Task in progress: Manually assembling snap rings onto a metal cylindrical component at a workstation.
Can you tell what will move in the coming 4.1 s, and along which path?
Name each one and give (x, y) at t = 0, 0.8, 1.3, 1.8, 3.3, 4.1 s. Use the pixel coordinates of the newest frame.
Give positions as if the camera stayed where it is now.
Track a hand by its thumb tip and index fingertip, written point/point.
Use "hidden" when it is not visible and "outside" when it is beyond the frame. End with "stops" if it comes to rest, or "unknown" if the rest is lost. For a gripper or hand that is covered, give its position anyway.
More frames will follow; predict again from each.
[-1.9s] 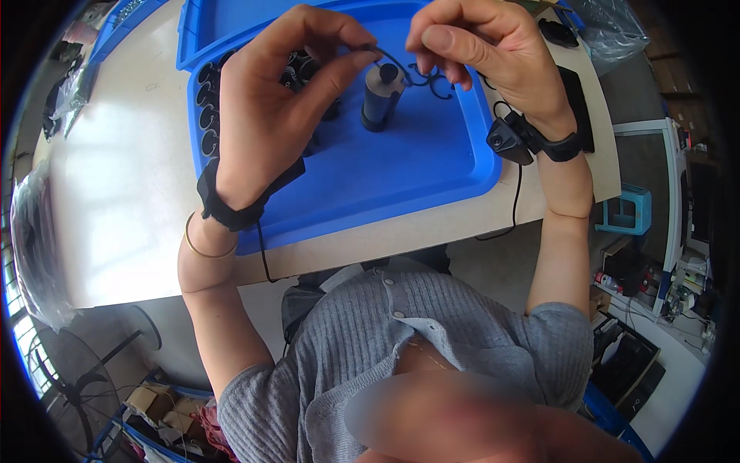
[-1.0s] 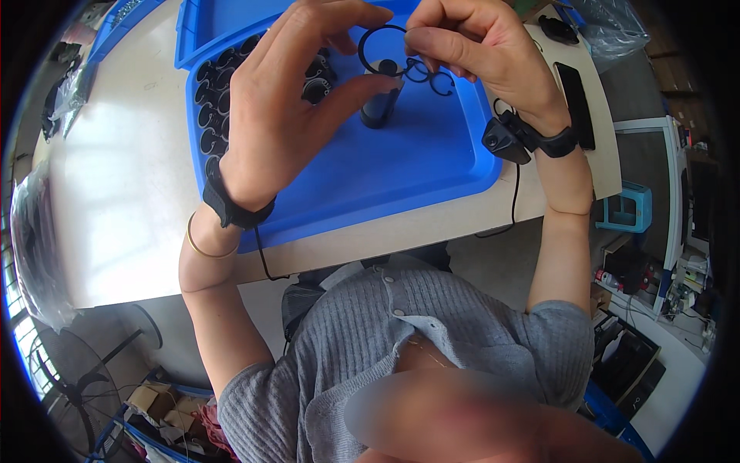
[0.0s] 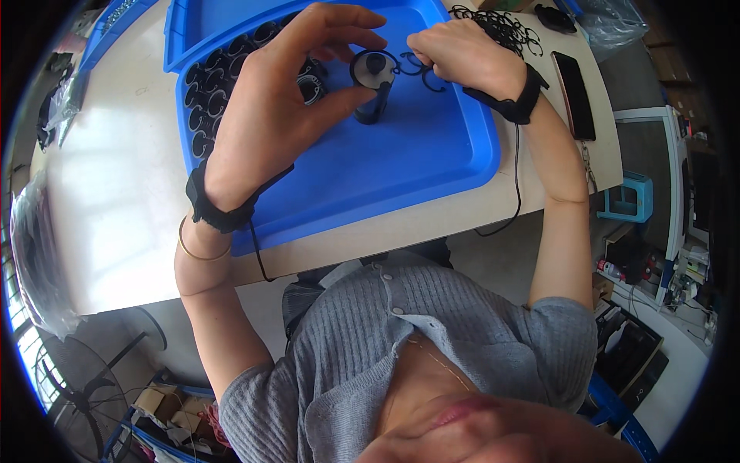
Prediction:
black snap ring: (435, 80) (441, 75) (433, 43) (400, 6) (356, 65) (383, 75)
left hand: (356, 92)/(375, 20) (355, 95)/(380, 34) (371, 87)/(368, 20) (343, 52)/(348, 2) (364, 83)/(367, 19) (367, 90)/(377, 14)
right hand: (438, 57)/(434, 55) (442, 57)/(437, 53) (435, 42)/(431, 31) (428, 14)/outside (389, 38)/(391, 45) (420, 41)/(425, 20)

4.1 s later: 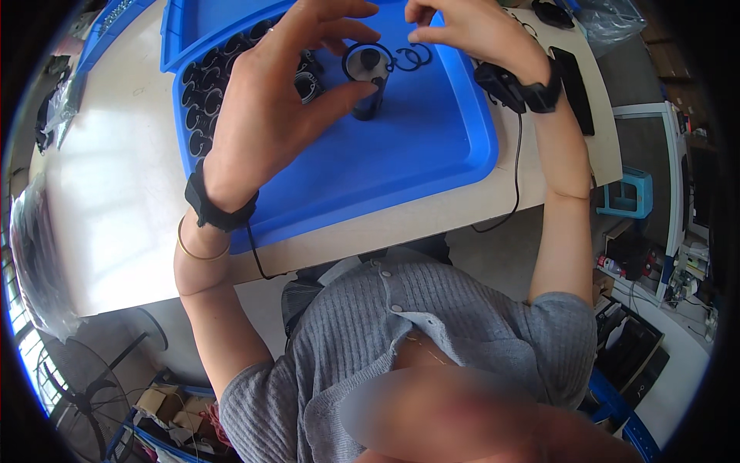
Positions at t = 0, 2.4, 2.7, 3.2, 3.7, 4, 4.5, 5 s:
black snap ring: (419, 54) (379, 38) (368, 39) (370, 79) (370, 42) (366, 45) (368, 65) (370, 67)
left hand: (362, 86)/(370, 9) (343, 63)/(352, 17) (329, 48)/outside (346, 66)/(340, 10) (361, 78)/outside (356, 73)/outside (351, 93)/(368, 16) (354, 92)/(371, 22)
right hand: (415, 37)/(420, 15) (407, 30)/(399, 4) (408, 49)/(405, 31) (399, 74)/(404, 63) (403, 27)/(404, 38) (401, 19)/(405, 30) (405, 34)/(408, 19) (425, 69)/(415, 44)

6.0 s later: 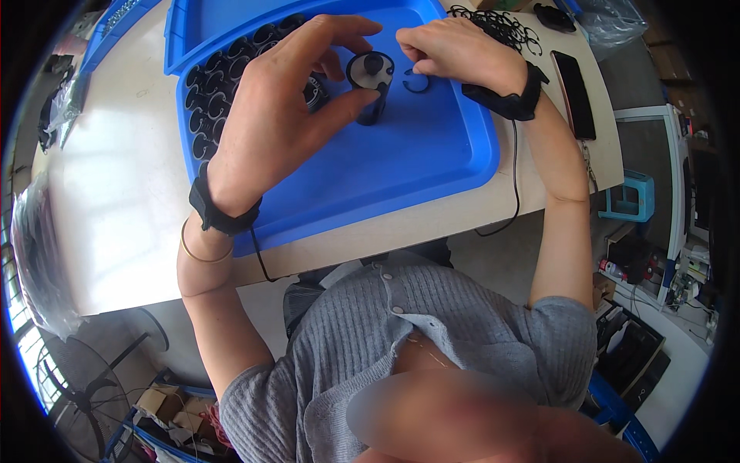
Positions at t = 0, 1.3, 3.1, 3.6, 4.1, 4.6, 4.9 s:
black snap ring: (416, 80) (421, 84) (441, 8) (373, 51) (370, 62) (367, 57) (374, 69)
left hand: (359, 96)/(375, 32) (359, 95)/(374, 29) (359, 75)/(360, 17) (345, 62)/(340, 17) (336, 56)/(342, 30) (360, 80)/(353, 5) (356, 83)/(366, 14)
right hand: (422, 67)/(423, 52) (428, 88)/(422, 61) (456, 14)/(447, 9) (414, 77)/(394, 49) (399, 39)/(401, 37) (394, 41)/(399, 47) (405, 31)/(408, 36)

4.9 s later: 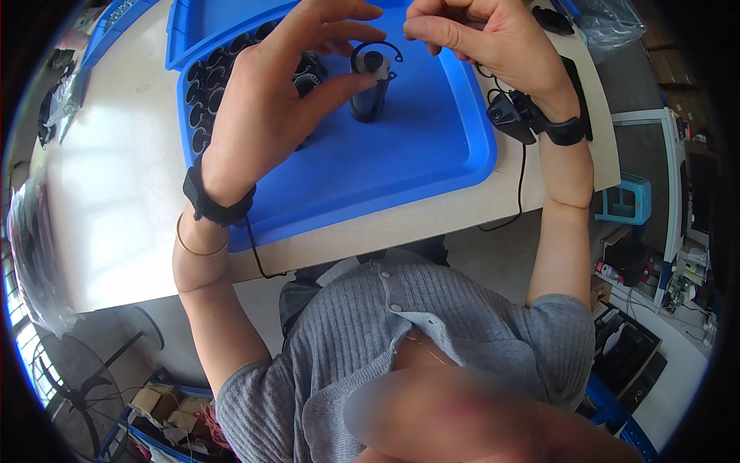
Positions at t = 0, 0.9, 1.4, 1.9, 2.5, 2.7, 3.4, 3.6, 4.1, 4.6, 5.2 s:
left hand: (357, 79)/(369, 12) (354, 87)/(374, 27) (353, 88)/(364, 23) (362, 93)/(370, 28) (340, 52)/outside (312, 38)/outside (128, 151)/(109, 131) (131, 154)/(115, 135) (149, 149)/(137, 127) (147, 154)/(136, 135) (148, 157)/(138, 138)
right hand: (406, 29)/(409, 35) (403, 63)/(395, 52) (405, 68)/(399, 54) (401, 57)/(398, 51) (399, 46)/(400, 37) (402, 31)/(401, 19) unknown

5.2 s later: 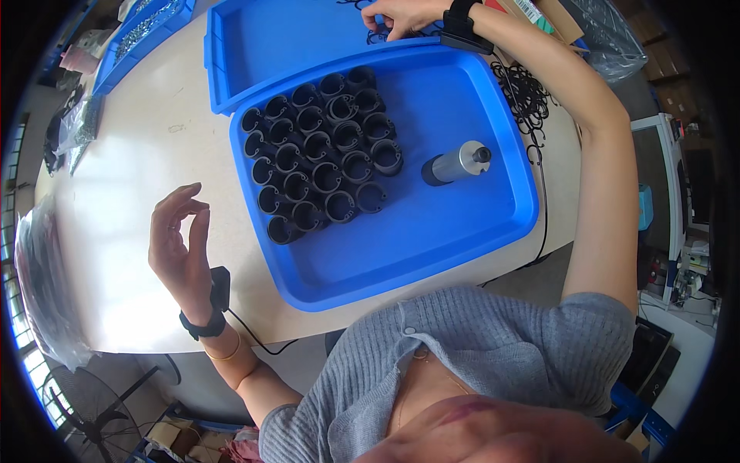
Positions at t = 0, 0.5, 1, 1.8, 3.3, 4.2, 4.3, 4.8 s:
bunch of black snap rings: (383, 28) (394, 31) (421, 16) (456, 100) (461, 108) stops
left hand: (201, 210)/(190, 190) (201, 210)/(191, 192) (198, 209)/(189, 191) (219, 250)/(209, 218) (440, 164)/(460, 165) unknown
right hand: (387, 46)/(373, 29) (396, 47)/(383, 37) (406, 21)/(399, 14) (461, 91)/(453, 76) (477, 83)/(477, 77) (474, 88)/(476, 82) (475, 88)/(477, 83) (473, 86)/(472, 80)

